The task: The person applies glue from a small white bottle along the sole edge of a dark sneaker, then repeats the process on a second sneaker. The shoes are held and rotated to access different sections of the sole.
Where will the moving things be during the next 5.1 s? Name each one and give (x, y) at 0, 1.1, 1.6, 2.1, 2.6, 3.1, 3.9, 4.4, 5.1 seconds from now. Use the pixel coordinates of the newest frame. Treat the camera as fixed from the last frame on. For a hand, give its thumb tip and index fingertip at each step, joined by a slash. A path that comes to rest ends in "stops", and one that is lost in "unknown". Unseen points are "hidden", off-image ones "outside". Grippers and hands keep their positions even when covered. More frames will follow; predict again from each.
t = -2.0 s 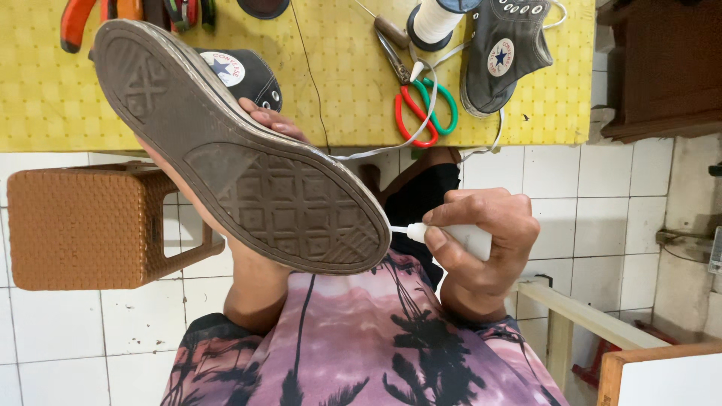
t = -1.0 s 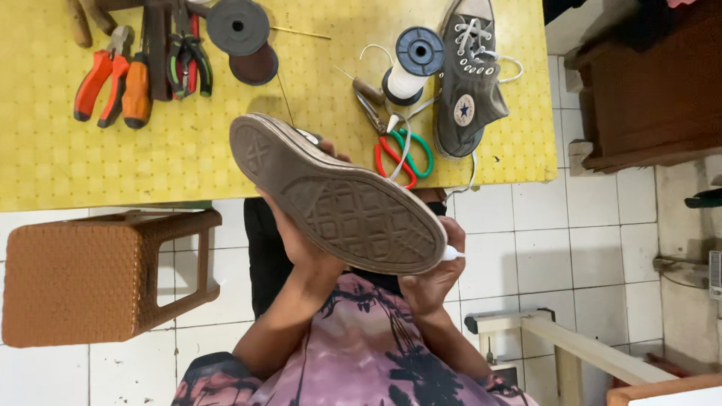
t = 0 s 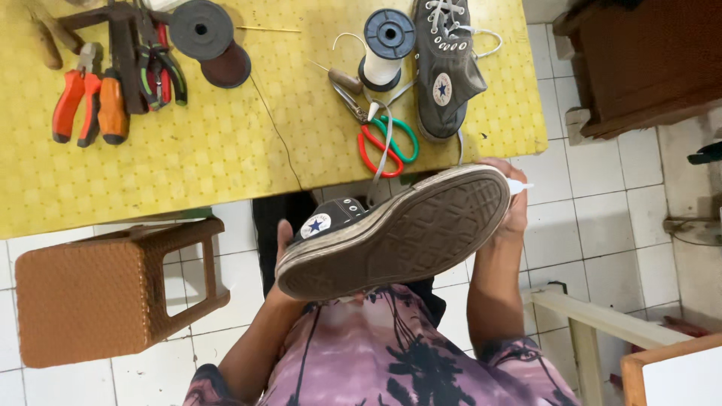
dark high-top sneaker: (393, 235) (349, 155) (335, 143) (340, 143) (318, 147) (244, 140) (250, 130) (331, 74) outside
small white glue bottle: (516, 187) (417, 227) (405, 233) (404, 246) (408, 243) (409, 230) (407, 223) (425, 220) (408, 215)
left hand: (283, 218)/(352, 219) (330, 221)/(369, 203) (323, 209)/(365, 188) (316, 203)/(368, 182) (347, 230)/(361, 217) (340, 255)/(344, 239) (325, 226)/(332, 228) (299, 151)/(304, 117) outside
right hand: (483, 200)/(486, 160) (393, 227)/(405, 227) (357, 245)/(374, 211) (358, 261)/(381, 224) (386, 258)/(410, 219) (400, 241)/(394, 208) (388, 231)/(383, 199) (410, 224)/(403, 212) (389, 217)/(388, 224)

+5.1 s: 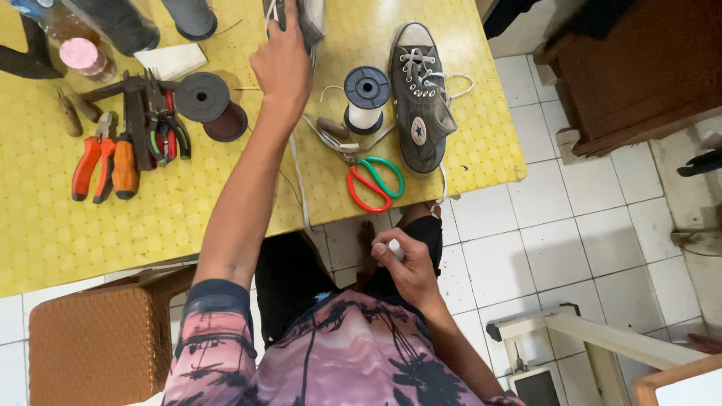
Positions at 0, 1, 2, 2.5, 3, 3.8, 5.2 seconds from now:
dark high-top sneaker: (299, 20) (295, 20) (284, 76) stops
dark high-top sneaker: (420, 99) (420, 99) (419, 132) (444, 177) (415, 208) (375, 249) (357, 247)
small white glue bottle: (395, 248) (441, 207) (444, 206) (466, 287) (512, 276) (446, 231) (403, 252)
left hand: (292, 48)/outside (315, 64)/(294, 25) (370, 247)/(377, 221) (416, 191)/(430, 179) (402, 249)/(379, 182) (366, 290)/(322, 218) (307, 210)/(360, 207)
right hand: (376, 251)/(377, 257) (421, 200)/(448, 174) (428, 184)/(443, 190) (446, 261)/(470, 278) (494, 273)/(505, 243) (425, 230)/(424, 187) (379, 248)/(393, 210)

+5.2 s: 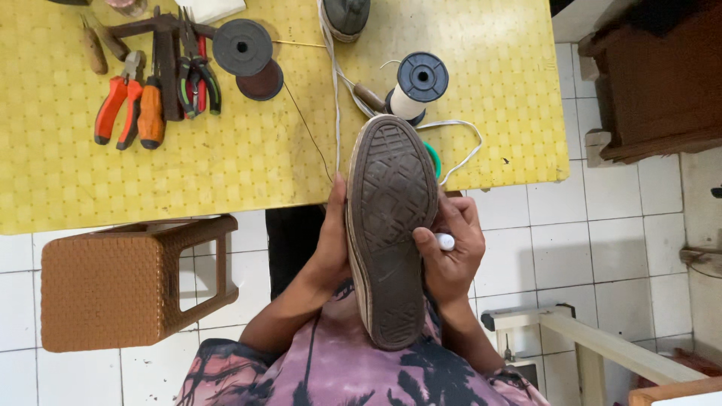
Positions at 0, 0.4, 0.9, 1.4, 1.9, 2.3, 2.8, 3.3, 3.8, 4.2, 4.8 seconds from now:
dark high-top sneaker: (391, 229) (382, 233) (377, 231) (380, 226) (399, 225) (398, 229) (388, 220) (384, 218) (371, 208) stops
small white glue bottle: (444, 241) (433, 237) (434, 245) (432, 244) (454, 252) (445, 264) (463, 252) (451, 237) (443, 238) stops
left hand: (345, 184)/(397, 186) (333, 171)/(384, 163) (327, 166)/(379, 152) (327, 166)/(381, 153) (342, 196)/(392, 184) (350, 208)/(399, 192) (347, 222)/(355, 170) (363, 221)/(340, 168) (357, 229)/(324, 154) (359, 234)/(324, 152) (352, 233)/(324, 154)
right hand: (421, 234)/(437, 196) (410, 234)/(433, 197) (412, 240)/(422, 198) (408, 266)/(427, 201) (429, 269)/(452, 209) (429, 278)/(457, 230) (462, 274)/(484, 258) (452, 253)/(444, 219) (437, 235)/(433, 222) (435, 229)/(430, 222) (432, 227)/(428, 222)

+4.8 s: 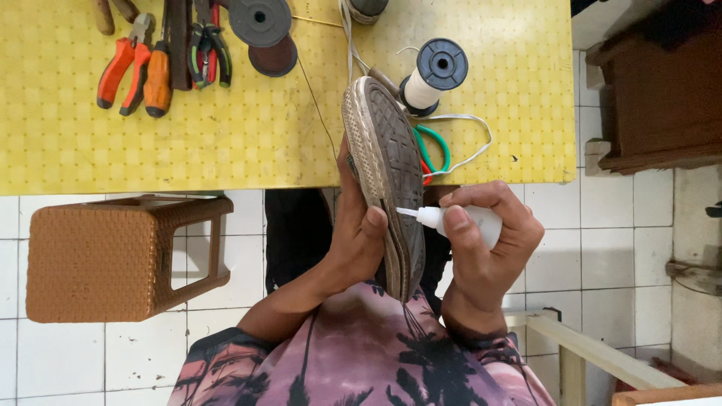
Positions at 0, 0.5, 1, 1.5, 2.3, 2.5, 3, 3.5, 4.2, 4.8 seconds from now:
dark high-top sneaker: (385, 189) (384, 190) (382, 187) (381, 186) (379, 187) (377, 187) (375, 187) (374, 184) (366, 176) (355, 166)
small white glue bottle: (465, 224) (461, 222) (457, 229) (457, 234) (457, 233) (456, 237) (455, 243) (454, 248) (451, 253) (452, 256)
left hand: (372, 213)/(344, 133) (366, 207)/(335, 137) (370, 208)/(334, 136) (369, 204)/(333, 135) (366, 209)/(331, 141) (364, 208)/(327, 136) (361, 206)/(326, 135) (356, 203)/(325, 143) (338, 195)/(322, 142) (319, 189)/(324, 139)
right hand: (456, 212)/(449, 207) (458, 214)/(448, 205) (448, 222)/(438, 214) (445, 223)/(440, 215) (449, 226)/(441, 218) (445, 229)/(437, 221) (443, 232)/(436, 226) (442, 238)/(436, 234) (435, 243)/(434, 239) (437, 249)/(433, 242)

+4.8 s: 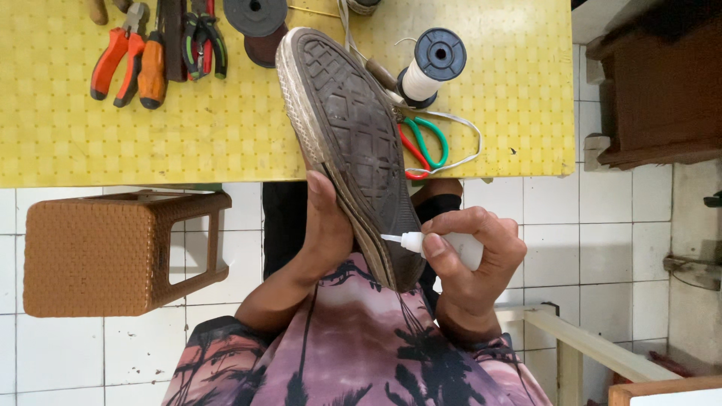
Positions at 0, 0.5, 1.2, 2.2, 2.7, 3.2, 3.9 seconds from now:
dark high-top sneaker: (352, 158) (340, 148) (332, 144) (338, 159) (351, 204) (338, 235) (331, 232)
small white glue bottle: (449, 247) (448, 249) (447, 253) (438, 216) (424, 202) (350, 215) (360, 194)
left hand: (315, 181)/(321, 131) (303, 174)/(320, 135) (293, 156)/(325, 125) (271, 115)/(345, 91) (322, 138)/(374, 152) (336, 173)/(362, 179) (342, 167)/(368, 167)
right hand: (434, 240)/(431, 234) (433, 240)/(428, 236) (428, 242)/(426, 238) (448, 229)/(429, 208) (420, 217)/(421, 192) (336, 232)/(348, 211) (349, 205)/(360, 191)

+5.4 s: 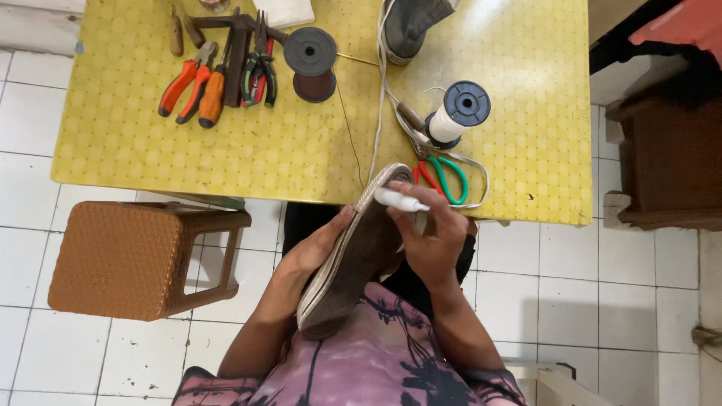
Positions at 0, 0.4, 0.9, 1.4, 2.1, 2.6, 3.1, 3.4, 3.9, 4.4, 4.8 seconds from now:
dark high-top sneaker: (352, 253) (352, 248) (343, 247) (310, 234) (317, 221) (327, 211) (327, 208) (331, 207) (332, 207) (334, 203) (339, 204)
small white glue bottle: (399, 200) (355, 257) (420, 198) (443, 161) (485, 136) (485, 136) (485, 136) (485, 136) (485, 136) (482, 136) (476, 132)
small white conical bottle cap: hidden hidden hidden hidden hidden hidden hidden hidden (516, 119) (503, 125) hidden
left hand: (363, 209)/(379, 209) (350, 210)/(378, 217) (334, 206)/(368, 219) (302, 204)/(303, 178) (326, 209)/(314, 165) (353, 205)/(318, 158) (356, 198)/(318, 150) (360, 198)/(319, 151) (361, 201)/(322, 153) (364, 195)/(320, 149) (371, 199)/(330, 149)
right hand: (386, 210)/(402, 198) (347, 265)/(350, 249) (410, 206)/(425, 192) (437, 167)/(450, 152) (474, 150)/(504, 135) (423, 149)/(418, 145) (425, 174)/(414, 148) (424, 167)/(419, 158) (510, 124)/(517, 119) (501, 132)/(502, 126) (475, 133)/(480, 128)

